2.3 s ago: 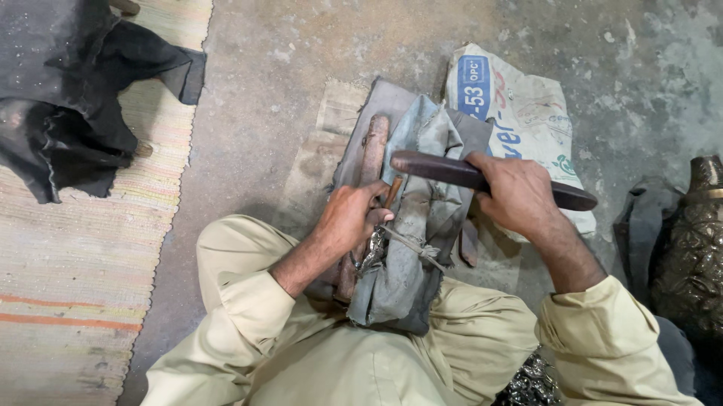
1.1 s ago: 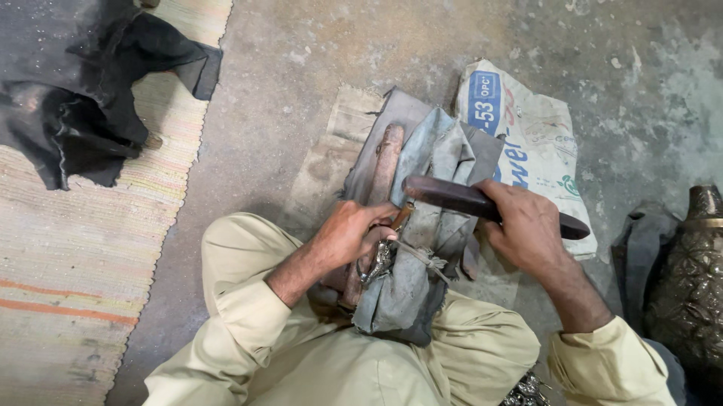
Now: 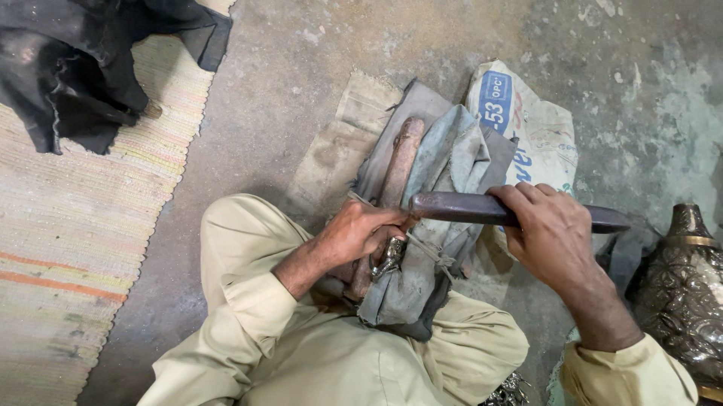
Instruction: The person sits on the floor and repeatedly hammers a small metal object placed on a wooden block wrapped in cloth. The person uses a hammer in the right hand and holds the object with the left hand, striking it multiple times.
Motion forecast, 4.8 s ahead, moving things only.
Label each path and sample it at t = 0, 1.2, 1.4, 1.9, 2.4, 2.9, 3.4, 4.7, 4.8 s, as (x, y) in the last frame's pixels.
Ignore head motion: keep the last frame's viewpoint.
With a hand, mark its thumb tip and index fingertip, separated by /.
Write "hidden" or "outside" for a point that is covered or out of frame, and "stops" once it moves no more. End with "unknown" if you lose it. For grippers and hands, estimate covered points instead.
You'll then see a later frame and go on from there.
dark wooden hammer stick: (517, 212) (393, 239) (395, 241) (443, 254) (455, 274) (501, 257) (505, 268) (503, 273) (504, 277)
small brown chisel: (407, 223) (342, 197) (329, 200) (395, 203) (415, 227) (418, 233) (418, 233) (412, 235) (413, 238)
left hand: (388, 231)/(406, 216) (355, 215)/(353, 195) (339, 214)/(335, 198) (398, 224)/(406, 202) (408, 241)/(422, 218) (395, 237)/(426, 225) (396, 238)/(420, 226) (374, 235)/(419, 227) (382, 236)/(420, 229)
right hand: (509, 221)/(502, 189) (378, 268)/(409, 253) (386, 264)/(401, 260) (419, 254)/(424, 268) (442, 274)/(435, 267) (477, 272)/(498, 254) (498, 275)/(510, 250) (499, 284)/(513, 261) (498, 282)/(514, 261)

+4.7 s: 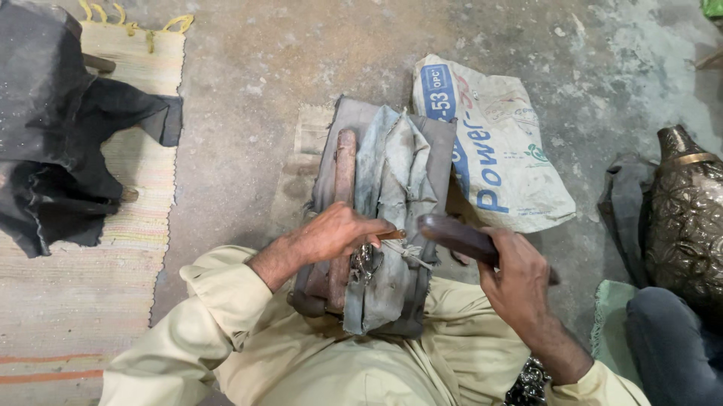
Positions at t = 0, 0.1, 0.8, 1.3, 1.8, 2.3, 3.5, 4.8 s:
dark wooden hammer stick: (483, 246) (484, 249) (473, 229) (481, 217) (460, 212) (458, 191) (489, 184) (492, 198)
small brown chisel: (390, 236) (390, 238) (382, 222) (382, 222) (366, 213) (376, 220) (387, 225) (394, 224)
small silver animal figurine: (364, 261) (364, 262) (359, 255) (364, 255) (370, 252) (378, 254) stops
left hand: (356, 246)/(393, 226) (362, 245)/(393, 228) (358, 235)/(384, 213) (365, 236)/(381, 215) (363, 228)/(368, 204) (372, 235)/(375, 213) (378, 235)/(383, 217) (374, 242)/(390, 212)
right hand: (484, 258)/(487, 231) (481, 255)/(488, 231) (468, 239)/(473, 210) (476, 230)/(475, 198) (462, 241)/(470, 219) (458, 205)/(451, 179) (481, 191)/(457, 172) (492, 211)/(477, 185)

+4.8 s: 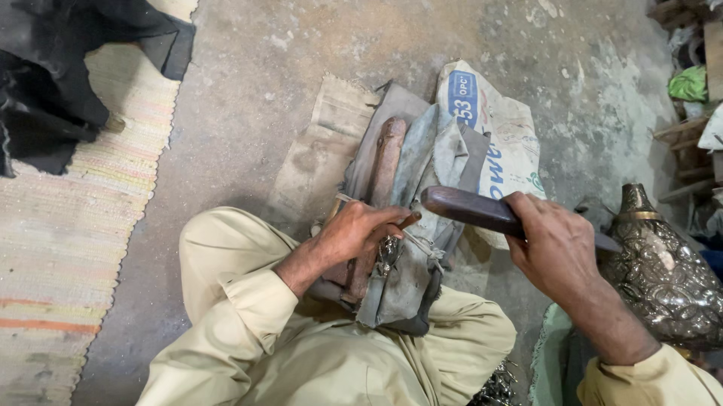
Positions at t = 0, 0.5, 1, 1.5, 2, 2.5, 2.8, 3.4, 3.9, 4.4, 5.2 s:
dark wooden hammer stick: (515, 219) (517, 221) (496, 202) (508, 213) (506, 211) (505, 212) (494, 199) (512, 204) (515, 196) (509, 196) (444, 366)
small brown chisel: (407, 222) (389, 211) (396, 219) (398, 223) (399, 227) (399, 230) (402, 230) (400, 226) (404, 220) (403, 224) (319, 200)
knotted grey cord strap: (411, 238) (411, 238) (411, 238) (411, 238) (411, 238) (411, 238) (411, 238) (411, 238) (411, 238) (411, 238) (384, 227)
left hand: (381, 235)/(406, 210) (389, 221)/(392, 202) (391, 236)/(394, 210) (394, 235)/(400, 213) (394, 237)/(398, 223) (385, 239)/(403, 222) (388, 240)/(404, 224) (393, 235)/(402, 220) (399, 237)/(405, 218) (400, 240)/(405, 216) (325, 204)/(332, 196)
right hand: (511, 231)/(504, 204) (507, 234)/(505, 209) (490, 217)/(494, 191) (497, 217)/(490, 192) (499, 213)/(492, 200) (502, 218)/(494, 195) (502, 219)/(495, 195) (506, 213)/(494, 185) (506, 206)/(500, 187) (501, 208)/(499, 183) (452, 315)/(456, 305)

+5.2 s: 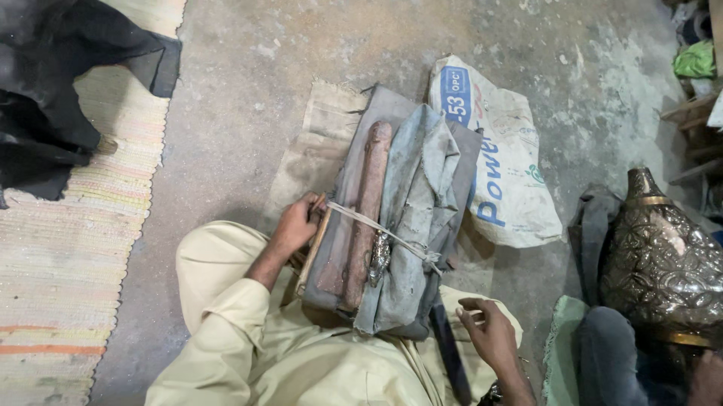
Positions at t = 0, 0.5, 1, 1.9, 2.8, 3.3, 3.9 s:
small brown chisel: (316, 206) (297, 165) (305, 200) (358, 232) hidden hidden hidden
small silver animal figurine: (380, 255) (372, 241) (382, 251) (357, 254) (355, 256) (357, 261) (357, 264)
knotted grey cord strap: (382, 230) (361, 218) (372, 217) (402, 248) (357, 235) (350, 235) (361, 241)
left hand: (323, 210)/(329, 201) (308, 150)/(310, 143) (304, 215)/(324, 197) (359, 241)/(366, 225) (293, 223)/(294, 212) (292, 203)/(296, 199) (324, 205)/(321, 196)
right hand: (458, 314)/(462, 303) (362, 263)/(371, 251) (409, 271)/(412, 272) (363, 287)/(369, 277) (394, 256)/(397, 245) (400, 258)/(400, 247) (406, 258)/(401, 250)

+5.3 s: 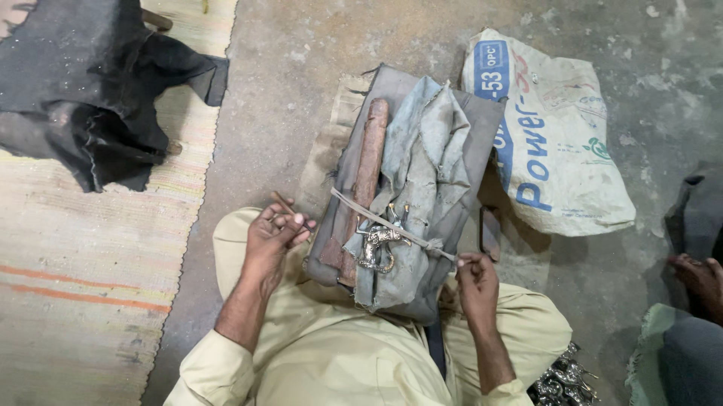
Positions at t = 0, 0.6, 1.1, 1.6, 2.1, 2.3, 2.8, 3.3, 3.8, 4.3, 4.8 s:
dark wooden hammer stick: (435, 344) (479, 302) (472, 296) (467, 269) (485, 247) (483, 244) (489, 242) (489, 243) (479, 236) (478, 231) (472, 237)
small brown chisel: (288, 209) (333, 214) (334, 217) (346, 215) (356, 225) hidden hidden hidden hidden (352, 219) (347, 226)
small silver animal figurine: (378, 244) (372, 234) (372, 230) (374, 228) (378, 234) (380, 238) (378, 242) (379, 241) (379, 236) stops
left hand: (300, 217)/(294, 202) (346, 226)/(341, 211) (345, 225)/(345, 209) (364, 230)/(354, 203) (373, 236)/(367, 228) (375, 239)/(368, 229) (373, 241)/(367, 227) (375, 238)/(368, 224) (375, 241)/(368, 227) (372, 239)/(365, 223) (360, 233)/(350, 216)
right hand: (462, 263)/(464, 253) (475, 290)/(460, 289) (459, 291)/(451, 275) (445, 272)/(443, 252) (467, 223)/(454, 196) (469, 227)/(457, 197) (477, 215)/(464, 200) (481, 217)/(467, 201) (479, 217)/(466, 191) (472, 213)/(463, 190) (464, 231)/(455, 197)

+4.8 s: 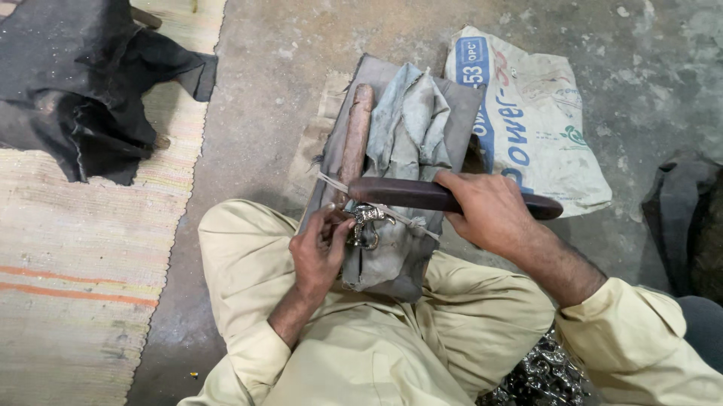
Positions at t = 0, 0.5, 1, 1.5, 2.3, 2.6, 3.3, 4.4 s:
dark wooden hammer stick: (454, 197) (454, 213) (455, 197) (443, 180) (467, 183) (467, 185) hidden hidden
small brown chisel: (337, 213) (356, 228) (349, 218) (341, 208) (348, 217) (311, 199) (357, 199) (349, 235)
small silver animal figurine: (366, 220) (367, 218) (365, 231) (368, 217) (374, 222) (369, 226) (369, 226) (408, 197)
knotted grey cord strap: (384, 210) (384, 210) (384, 210) (384, 210) (384, 210) (384, 210) (382, 203) (376, 227)
left hand: (349, 220)/(339, 203) (350, 234)/(353, 214) (355, 227)/(350, 216) (361, 224)/(351, 209) (358, 227)/(352, 211) (326, 211)/(315, 195) (361, 210)/(364, 197) (358, 245)/(358, 232)
right hand: (451, 213)/(440, 181) (459, 206)/(455, 184) (456, 201)/(441, 180) (443, 195)/(437, 167) (460, 188)/(441, 173) (468, 212)/(480, 197) (409, 274)/(408, 264) (431, 174)/(424, 179)

